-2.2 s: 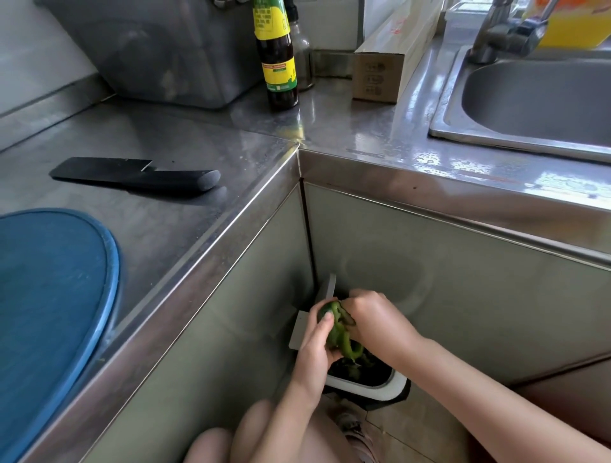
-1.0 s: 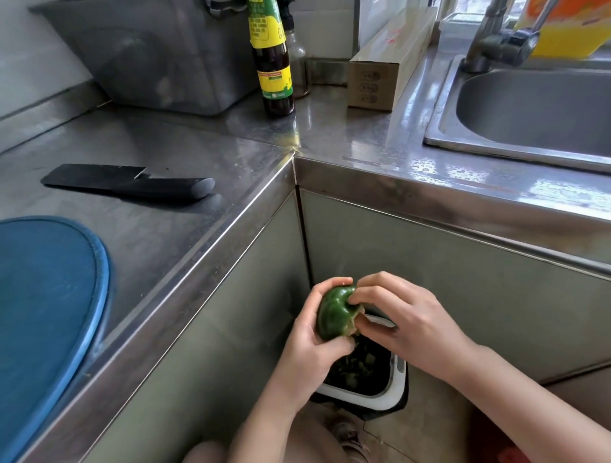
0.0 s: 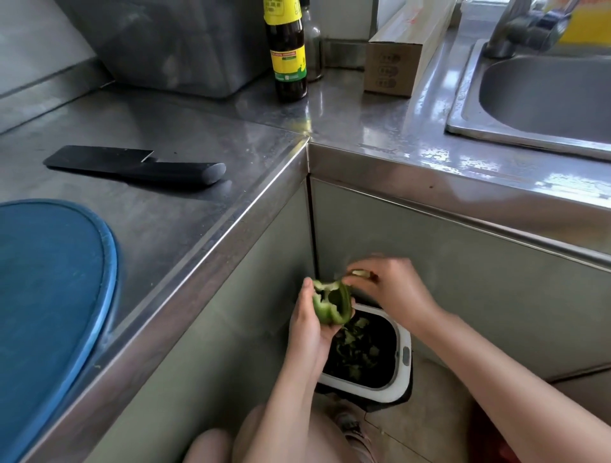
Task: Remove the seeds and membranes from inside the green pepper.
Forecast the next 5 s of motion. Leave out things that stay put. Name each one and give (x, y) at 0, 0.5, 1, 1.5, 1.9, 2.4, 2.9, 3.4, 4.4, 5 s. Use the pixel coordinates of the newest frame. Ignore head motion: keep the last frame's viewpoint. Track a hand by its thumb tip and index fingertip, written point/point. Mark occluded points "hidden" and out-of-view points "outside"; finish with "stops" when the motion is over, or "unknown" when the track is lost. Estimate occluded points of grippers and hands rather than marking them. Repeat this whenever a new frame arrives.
green pepper half: (331, 302) (340, 309) (342, 313) (328, 314) (344, 309) (354, 316) (340, 307) stops
left hand: (312, 277)/(327, 282) (316, 283)/(348, 289) (330, 289)/(359, 299) (311, 286)/(353, 303) (331, 291)/(360, 295) (344, 297)/(366, 298) (320, 293)/(348, 297) (318, 289)/(355, 298) (332, 291)/(342, 289) (337, 299)/(343, 285)
right hand: (342, 282)/(345, 277) (347, 308)/(342, 289) (354, 310)/(364, 314) (380, 274)/(367, 271) (349, 310)/(349, 284) (370, 297)/(360, 292) (380, 275)/(362, 268) (386, 313)/(360, 306) (379, 330)/(362, 305) (375, 336)/(361, 306)

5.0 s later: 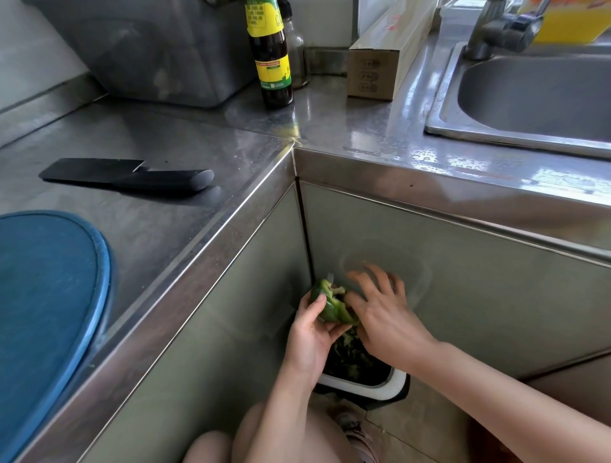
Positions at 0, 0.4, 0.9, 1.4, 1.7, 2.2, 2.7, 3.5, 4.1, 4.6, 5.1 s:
green pepper half: (333, 304) (315, 294) (315, 296) (312, 296) (309, 301) (308, 300) (307, 302) (300, 297) (296, 301) (313, 296) (303, 297)
left hand: (328, 298)/(334, 284) (301, 302)/(311, 272) (305, 305)/(309, 274) (303, 284)/(305, 278) (309, 301)/(305, 277) (306, 301)/(307, 274) (308, 302)/(313, 277) (299, 298)/(304, 272) (293, 296)/(302, 263) (302, 282)/(312, 255) (281, 254)/(295, 231)
right hand: (367, 333)/(352, 304) (365, 290)/(361, 291) (359, 308)/(341, 305) (316, 294)/(318, 291) (310, 298)/(302, 295) (309, 297)/(305, 290) (317, 298)/(311, 302) (328, 288)/(332, 293) (364, 279)/(348, 269) (315, 279)/(317, 274) (363, 279)/(348, 281)

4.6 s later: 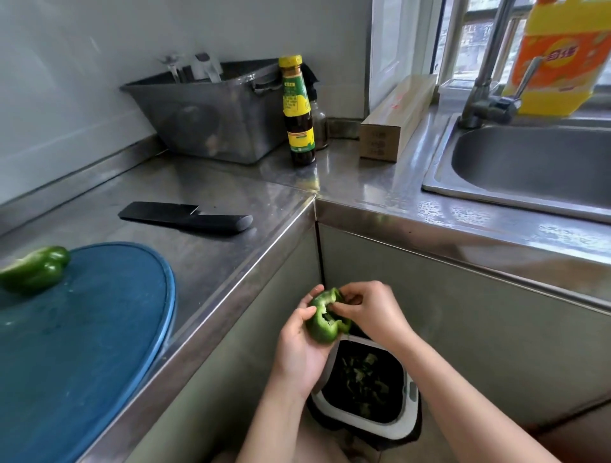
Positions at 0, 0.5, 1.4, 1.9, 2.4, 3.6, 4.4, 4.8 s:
green pepper half: (327, 316) (322, 308) outside outside outside hidden hidden hidden
green pepper half: (35, 269) (35, 269) (35, 269) (35, 269) (63, 240) (384, 344) (363, 350) (362, 350)
left hand: (319, 308)/(328, 287) (303, 283)/(315, 265) (27, 265)/(5, 277) outside (99, 252)/(55, 224) (409, 356)/(398, 322) (350, 323)/(368, 332) (346, 325)/(361, 331)
right hand: (330, 308)/(331, 303) (371, 310)/(358, 312) (280, 244)/(285, 244) (164, 260)/(153, 259) (223, 236)/(221, 232) (381, 354)/(372, 331) (374, 353)/(369, 344) (367, 338)/(362, 338)

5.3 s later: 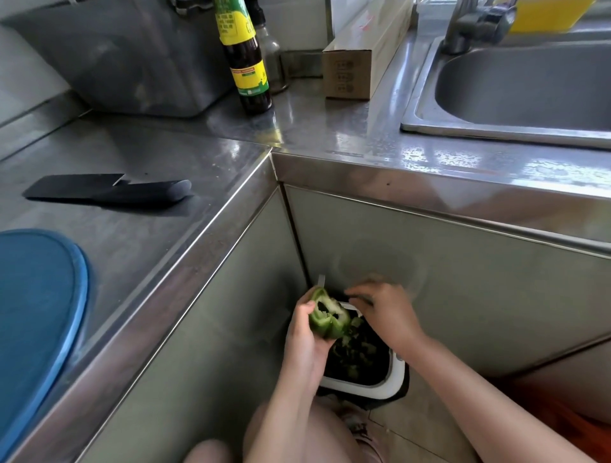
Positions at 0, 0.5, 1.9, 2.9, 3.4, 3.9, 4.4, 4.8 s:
green pepper half: (328, 314) (334, 319) (322, 313) (324, 318) (326, 307) (318, 298) (328, 305) (322, 304)
left hand: (314, 303)/(326, 293) (304, 288)/(339, 294) (308, 304)/(317, 295) (326, 310)/(324, 289) (319, 300)/(326, 284) (314, 297)/(316, 278) (323, 289)/(329, 282) (307, 288)/(339, 291)
right hand: (351, 299)/(344, 292) (332, 317)/(321, 307) (332, 294)/(344, 297) (323, 307)/(328, 303) (352, 282)/(338, 281) (343, 292)/(343, 288) (339, 332)/(331, 326) (335, 327)/(332, 318)

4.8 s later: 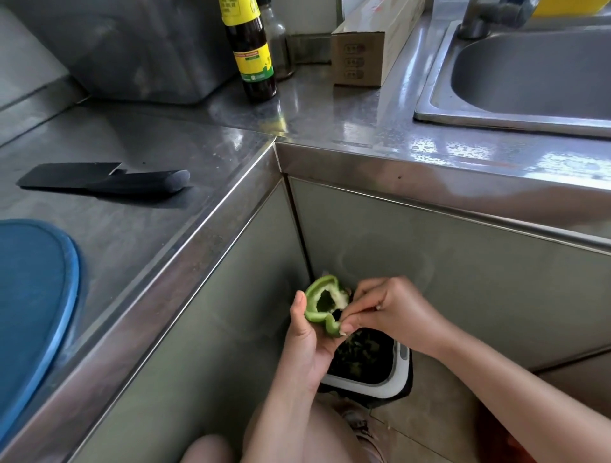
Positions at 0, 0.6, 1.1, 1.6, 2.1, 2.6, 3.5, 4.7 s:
green pepper half: (327, 304) (312, 301) (325, 300) (336, 306) (331, 301) (310, 312) (324, 314) (303, 301)
left hand: (310, 287)/(343, 289) (284, 288)/(320, 282) (314, 294)/(328, 273) (335, 295)/(348, 282) (329, 287)/(341, 281) (295, 298)/(311, 293) (310, 294)/(338, 291) (286, 294)/(313, 282)
right hand: (339, 327)/(336, 318) (360, 306)/(363, 303) (357, 289)/(344, 290) (337, 308)/(343, 313) (343, 298)/(335, 302) (352, 272)/(353, 265) (352, 321)/(321, 318) (336, 292)/(337, 284)

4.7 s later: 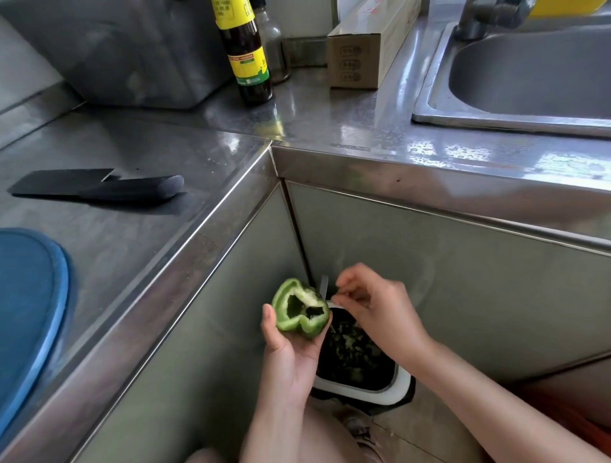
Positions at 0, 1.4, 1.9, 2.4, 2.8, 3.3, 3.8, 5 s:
green pepper half: (301, 308) (326, 315) (320, 312) (315, 312) (318, 314) stops
left hand: (283, 301)/(311, 288) (333, 311)/(323, 288) (301, 301)/(317, 292) (290, 300)/(313, 292) (292, 299)/(317, 293) (304, 299)/(323, 295) stops
right hand: (335, 298)/(336, 290) (333, 309)/(346, 313) (348, 307)/(333, 304) (357, 282)/(338, 282) (349, 314)/(318, 306) (336, 325)/(339, 324) (329, 318)/(339, 326) (328, 313)/(326, 311)

